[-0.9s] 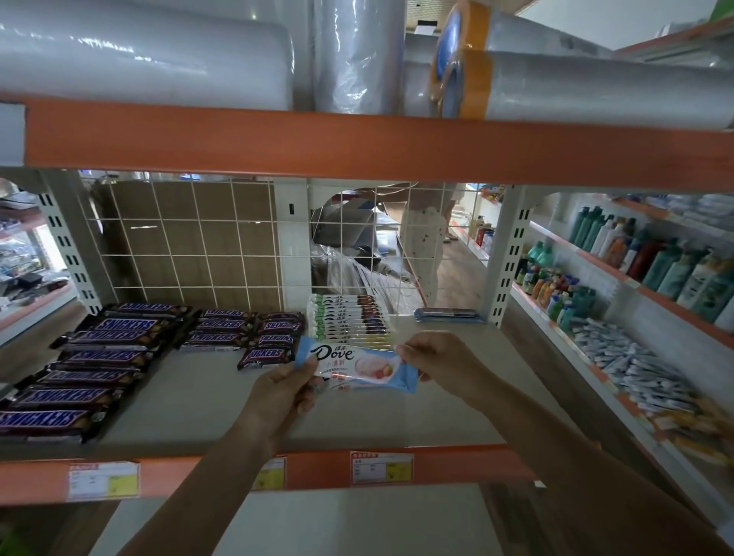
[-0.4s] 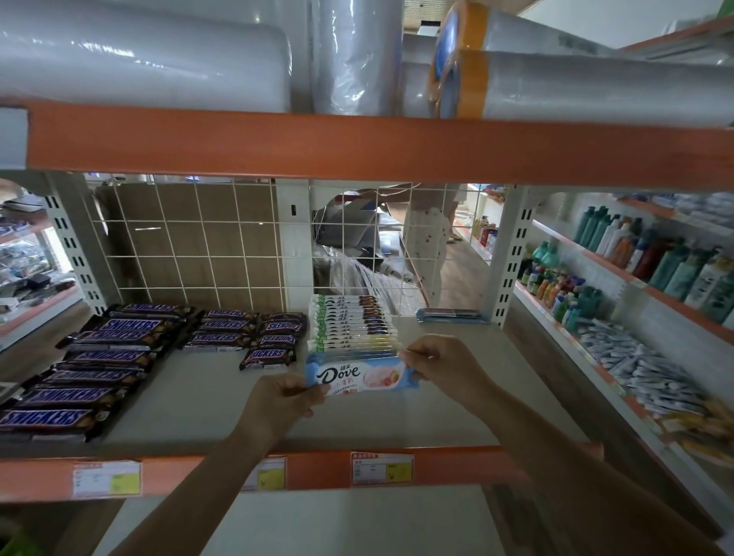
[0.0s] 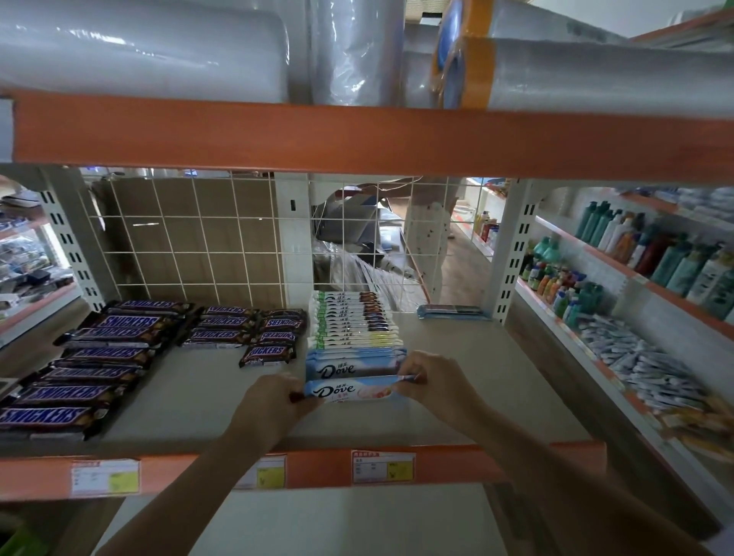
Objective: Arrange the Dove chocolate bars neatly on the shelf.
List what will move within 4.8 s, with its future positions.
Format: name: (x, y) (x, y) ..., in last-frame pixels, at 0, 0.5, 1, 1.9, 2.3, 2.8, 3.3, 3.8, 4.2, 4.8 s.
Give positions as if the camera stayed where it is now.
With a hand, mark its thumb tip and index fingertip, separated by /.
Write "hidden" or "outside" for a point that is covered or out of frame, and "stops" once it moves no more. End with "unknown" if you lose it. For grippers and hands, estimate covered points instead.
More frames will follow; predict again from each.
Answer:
light blue Dove chocolate bar: (358, 389) (360, 375) (368, 375) stops
light blue Dove chocolate bar: (452, 312) (452, 312) (452, 312) (452, 312) (452, 312) (446, 310) (444, 311) (439, 303) (425, 324) (427, 348)
left hand: (320, 391)/(310, 399) (327, 376)/(313, 390) (348, 334)/(330, 330) (453, 332)/(435, 314) (425, 313)/(412, 295) (405, 308)/(395, 298) (395, 314)/(385, 304) (399, 338)/(390, 296) (393, 362)/(394, 325) (395, 365)/(389, 328)
right hand: (393, 383)/(399, 377) (391, 370)/(402, 364) (421, 340)/(426, 328) (472, 337)/(479, 316) (456, 315)/(462, 305) (458, 318)/(461, 312) (455, 316)/(463, 310) (456, 331)/(468, 299) (439, 357)/(447, 315) (456, 337)/(452, 345)

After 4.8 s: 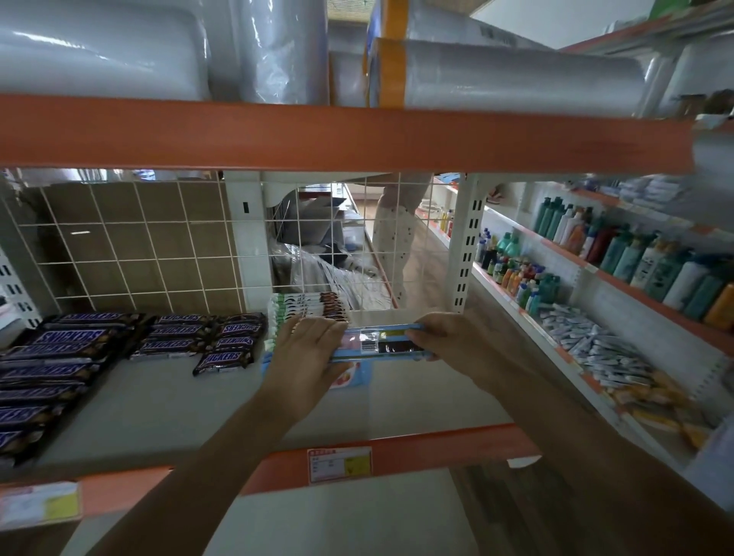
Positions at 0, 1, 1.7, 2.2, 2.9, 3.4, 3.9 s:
light blue Dove chocolate bar: (378, 343) (353, 332) (313, 368) (313, 375) (314, 401) (314, 383) (313, 381)
left hand: (350, 361)/(343, 326) (280, 332)/(309, 368) (276, 366)/(281, 383) (277, 379)/(274, 402) (270, 406)/(254, 433) (277, 387)/(268, 391) (280, 382)/(271, 384)
right hand: (408, 330)/(405, 338) (384, 327)/(385, 325) (385, 338)/(381, 303) (357, 353)/(366, 368) (349, 398)/(356, 392) (347, 381)/(354, 361) (347, 379)/(359, 358)

